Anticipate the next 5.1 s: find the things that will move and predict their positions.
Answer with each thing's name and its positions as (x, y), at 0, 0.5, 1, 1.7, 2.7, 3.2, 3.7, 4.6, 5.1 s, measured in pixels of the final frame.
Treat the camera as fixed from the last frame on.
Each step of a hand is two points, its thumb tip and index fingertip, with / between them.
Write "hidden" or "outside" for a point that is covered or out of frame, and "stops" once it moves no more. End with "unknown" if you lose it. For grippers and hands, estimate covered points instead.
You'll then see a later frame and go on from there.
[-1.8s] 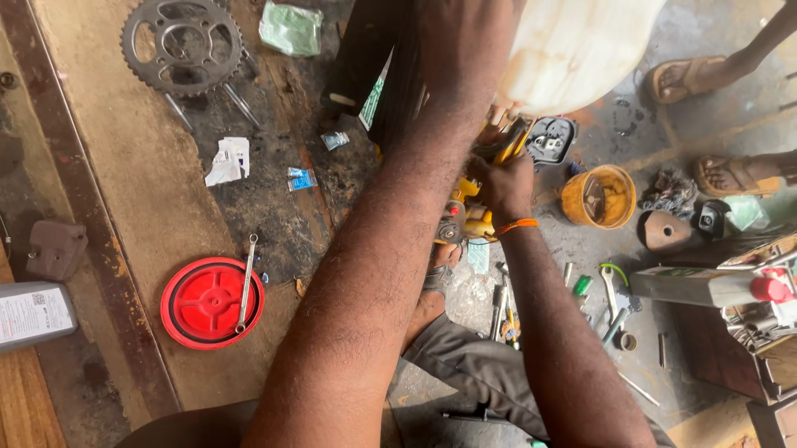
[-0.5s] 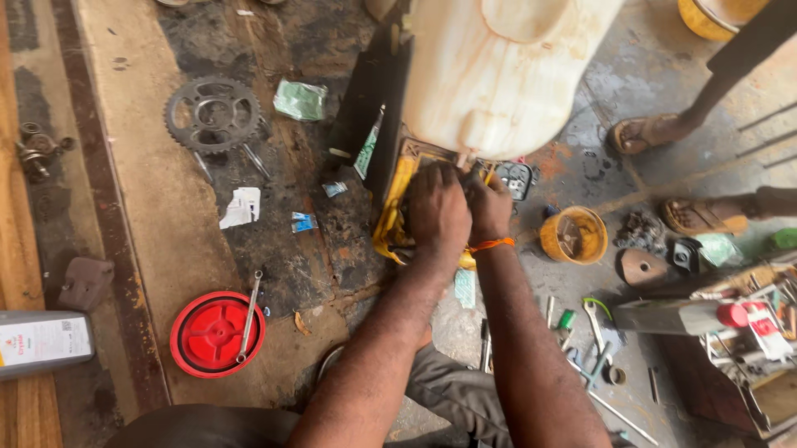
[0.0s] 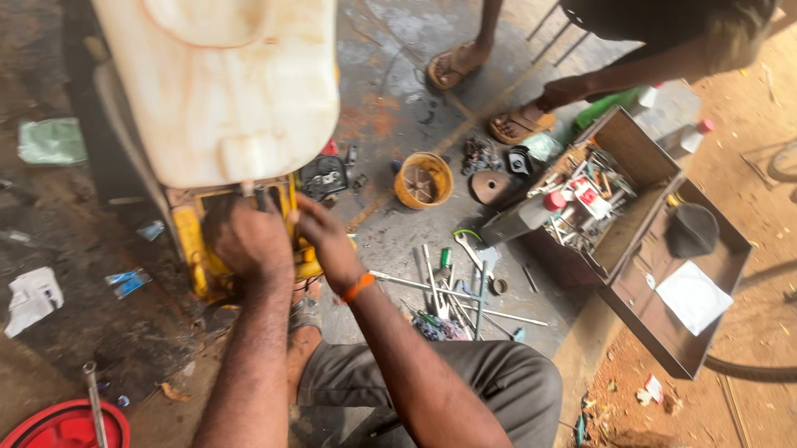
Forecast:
yellow screwdriver with green handle: (402, 323) (402, 323) (396, 314) (441, 341) (338, 217) (328, 212) (335, 209) (346, 208) (344, 196)
sprayer with white tank and yellow frame: (224, 100) (212, 115) (237, 95) (262, 88) (265, 87) (266, 89) stops
left hand: (266, 193)/(254, 210) (254, 208)/(242, 223) (261, 211)/(255, 214) (267, 180)/(267, 185) (272, 185)/(268, 193) stops
right hand: (300, 221)/(291, 208) (455, 386)/(454, 360) (407, 329)/(412, 327) (460, 347)/(457, 331) (353, 238)/(348, 210) (352, 234)/(340, 211) (353, 204)/(342, 209) (348, 212)/(357, 218) (354, 204)/(359, 207)

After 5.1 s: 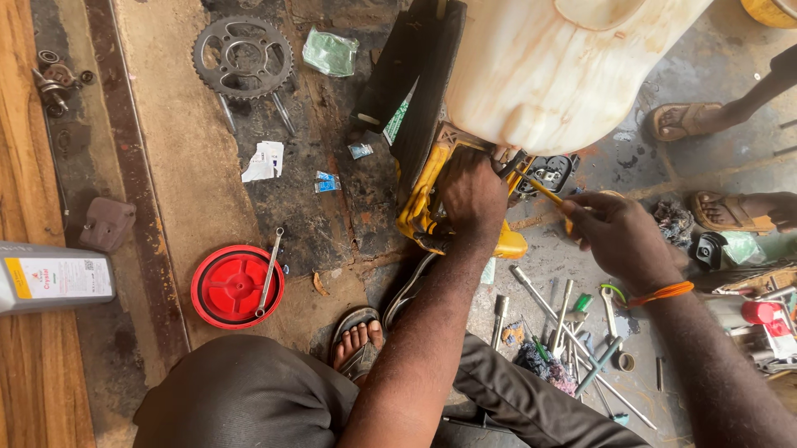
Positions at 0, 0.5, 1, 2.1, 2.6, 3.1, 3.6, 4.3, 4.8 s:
left hand: (492, 158)/(482, 163) (489, 159)/(481, 158) (491, 156)/(482, 158) (489, 154)/(488, 146) (487, 158)/(487, 147) (492, 157)/(486, 148) (496, 156)/(486, 159) stops
right hand: (566, 212)/(560, 216) (565, 205)/(543, 220) (565, 198)/(548, 220) (570, 207)/(570, 208) (570, 193)/(555, 212) (568, 191)/(556, 211) (561, 211)/(567, 194) (567, 213)/(573, 203) (559, 209)/(561, 213)

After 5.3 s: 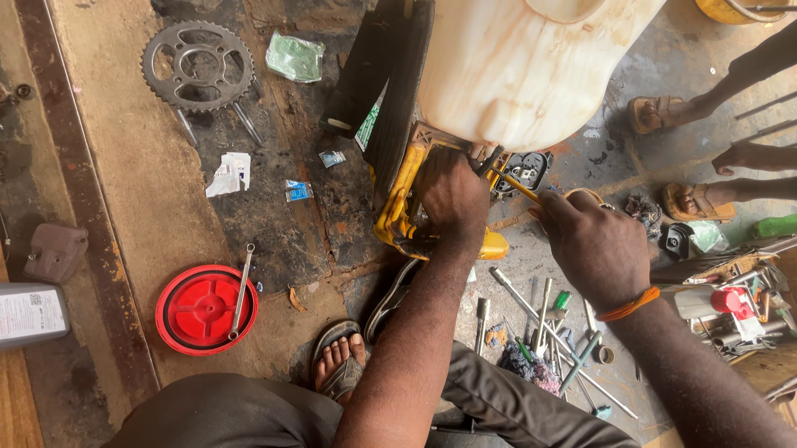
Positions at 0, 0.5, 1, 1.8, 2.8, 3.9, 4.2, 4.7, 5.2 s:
left hand: (463, 162)/(458, 165) (463, 164)/(458, 171) (464, 163)/(459, 166) (469, 165)/(460, 168) (467, 161)/(460, 164) (466, 167)/(459, 171) (469, 167)/(462, 165) (476, 180)/(462, 169) (478, 183)/(459, 167)
right hand: (537, 217)/(544, 206) (532, 220)/(540, 203) (531, 226)/(537, 195) (528, 226)/(537, 201) (537, 211)/(528, 204) (537, 218)/(539, 207) (536, 211)/(536, 212) (535, 217)/(540, 194) (523, 220)/(527, 216)

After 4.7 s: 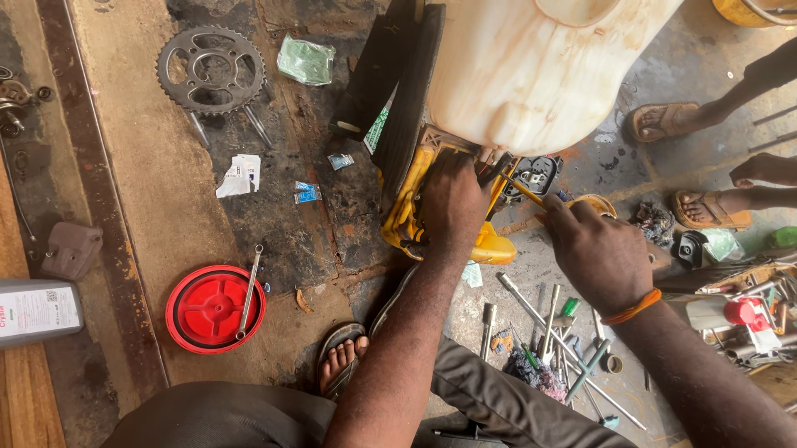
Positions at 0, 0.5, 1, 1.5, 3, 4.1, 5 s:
yellow screwdriver with green handle: (538, 200) (537, 214) (541, 207) (542, 197) (514, 201) (535, 200) (536, 195)
right hand: (543, 224)/(548, 201) (531, 227)/(534, 223) (541, 224)/(546, 206) (547, 225)/(553, 196) (538, 224)/(511, 185) (539, 224)/(541, 197) (546, 227)/(552, 196)

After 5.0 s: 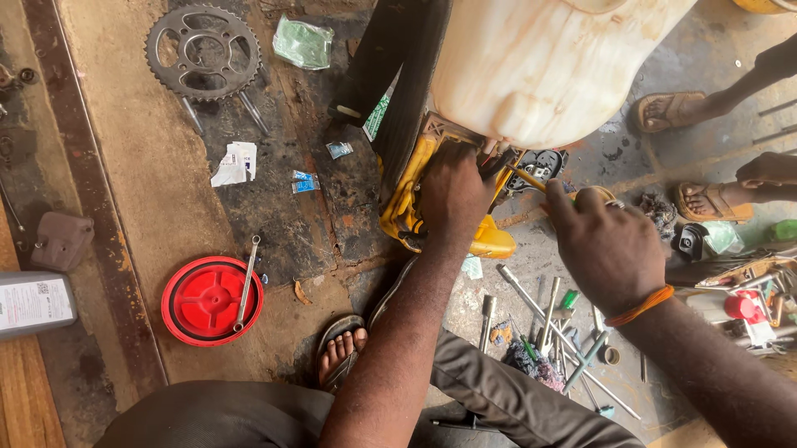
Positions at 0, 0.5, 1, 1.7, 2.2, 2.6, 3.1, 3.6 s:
yellow screwdriver with green handle: (542, 188) (539, 196) (539, 201) (532, 200) (530, 197) (525, 207) (556, 307) (516, 314)
sprayer with white tank and yellow frame: (532, 63) (538, 65) (533, 62) (532, 68) (533, 70) (530, 74) (501, 107) (476, 151)
left hand: (487, 173)/(472, 160) (490, 178)/(472, 158) (486, 175)/(474, 157) (488, 178)/(472, 161) (487, 181)/(469, 162) (485, 186)/(467, 160) (455, 198)/(447, 198) (444, 236)/(430, 212)
right hand: (551, 221)/(558, 189) (550, 201)/(536, 214) (526, 218)/(540, 194) (536, 209)/(540, 200) (537, 221)/(543, 209) (534, 214)/(512, 228) (552, 322)/(541, 314) (521, 329)/(523, 312)

